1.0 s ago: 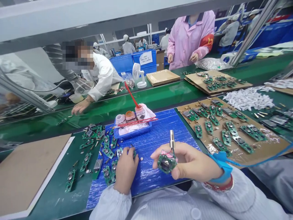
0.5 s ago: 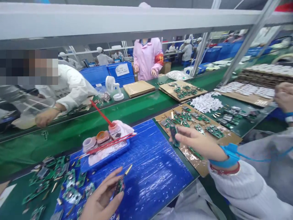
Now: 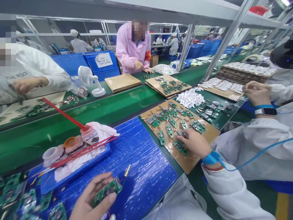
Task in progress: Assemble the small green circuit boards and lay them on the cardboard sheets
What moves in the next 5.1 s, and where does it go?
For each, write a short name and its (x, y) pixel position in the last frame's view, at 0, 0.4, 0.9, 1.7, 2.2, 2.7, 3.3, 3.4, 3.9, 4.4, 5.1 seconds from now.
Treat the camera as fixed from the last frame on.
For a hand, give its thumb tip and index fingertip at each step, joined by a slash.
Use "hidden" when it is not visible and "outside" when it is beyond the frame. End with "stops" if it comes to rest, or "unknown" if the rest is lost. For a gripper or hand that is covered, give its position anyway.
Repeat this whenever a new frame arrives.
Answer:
small green circuit board: (101, 202) (111, 194) (128, 203) (157, 185) (202, 136) (196, 147) stops
small green circuit board: hidden hidden hidden hidden hidden (42, 205) (67, 208) (78, 197) (80, 218) outside (134, 185)
right hand: (180, 135)/(183, 137) (170, 144)/(172, 136) (132, 209)/(125, 203) (164, 200)/(153, 189) (207, 135)/(205, 139) (148, 159)/(148, 155) (66, 214)/(73, 197) (74, 207)/(79, 192) (80, 219)/(75, 217) (99, 217)/outside (130, 193)/(128, 175)

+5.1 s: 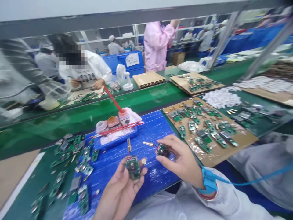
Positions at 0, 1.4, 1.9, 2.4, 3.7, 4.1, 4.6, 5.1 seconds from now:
small green circuit board: (133, 167) (183, 120) hidden hidden hidden hidden hidden hidden
small green circuit board: (163, 150) (202, 117) hidden hidden hidden hidden hidden hidden
small green circuit board: hidden hidden hidden (66, 145) (34, 179) (64, 166) (94, 160) (98, 156)
small green circuit board: hidden hidden hidden hidden (62, 131) (99, 137) (126, 142) (134, 137)
left hand: (131, 166)/(131, 158) (187, 126)/(180, 122) (101, 165)/(99, 164) (65, 138)/(62, 138) (23, 175)/(29, 163) (60, 170)/(51, 156) (89, 168)/(79, 152) (100, 162)/(88, 149)
right hand: (158, 156)/(157, 143) (201, 115)/(202, 118) (173, 128)/(174, 123) (90, 148)/(95, 146) (65, 127)/(63, 128) (109, 139)/(95, 133) (139, 143)/(120, 146) (146, 139)/(130, 136)

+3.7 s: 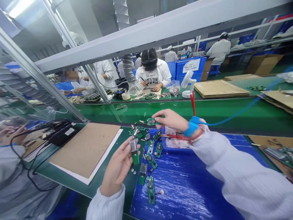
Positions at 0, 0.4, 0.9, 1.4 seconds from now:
small green circuit board: (135, 151) (190, 165) (239, 182) (251, 181)
small green circuit board: (151, 122) (236, 153) outside outside
left hand: (132, 145)/(132, 136) (187, 167)/(177, 148) (233, 188)/(218, 161) (249, 190)/(238, 165)
right hand: (155, 119)/(151, 119) (247, 162)/(242, 149) outside outside

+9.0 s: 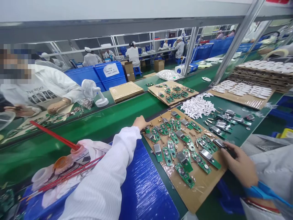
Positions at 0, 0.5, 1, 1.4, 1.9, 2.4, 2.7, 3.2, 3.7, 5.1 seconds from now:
small green circuit board: (147, 129) (150, 138) hidden hidden hidden hidden hidden hidden hidden hidden
small green circuit board: hidden hidden outside outside outside outside outside outside outside (177, 101)
left hand: (149, 122)/(146, 122) (148, 130)/(143, 127) outside (12, 196)/(6, 198) outside outside unknown

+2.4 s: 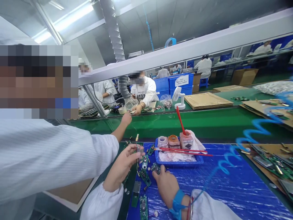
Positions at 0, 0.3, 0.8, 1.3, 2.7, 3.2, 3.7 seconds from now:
small green circuit board: (139, 153) (141, 177) (169, 190) (212, 209) hidden hidden (232, 191)
small green circuit board: (156, 168) (155, 172) (186, 173) (248, 194) outside hidden hidden
left hand: (142, 152)/(140, 147) (145, 177)/(143, 162) (168, 186)/(164, 166) (212, 209)/(200, 179) unknown
right hand: (162, 175)/(155, 174) (165, 176)/(157, 170) (190, 181)/(191, 180) (259, 206)/(258, 205) outside unknown

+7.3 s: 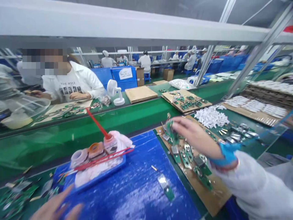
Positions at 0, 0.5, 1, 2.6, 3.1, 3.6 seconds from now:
small green circuit board: (172, 130) (178, 97) hidden hidden hidden hidden
small green circuit board: hidden hidden outside (174, 90) hidden hidden
right hand: (171, 124)/(167, 124) (176, 96)/(179, 94) (169, 100)/(172, 97) (170, 88)/(171, 87) unknown

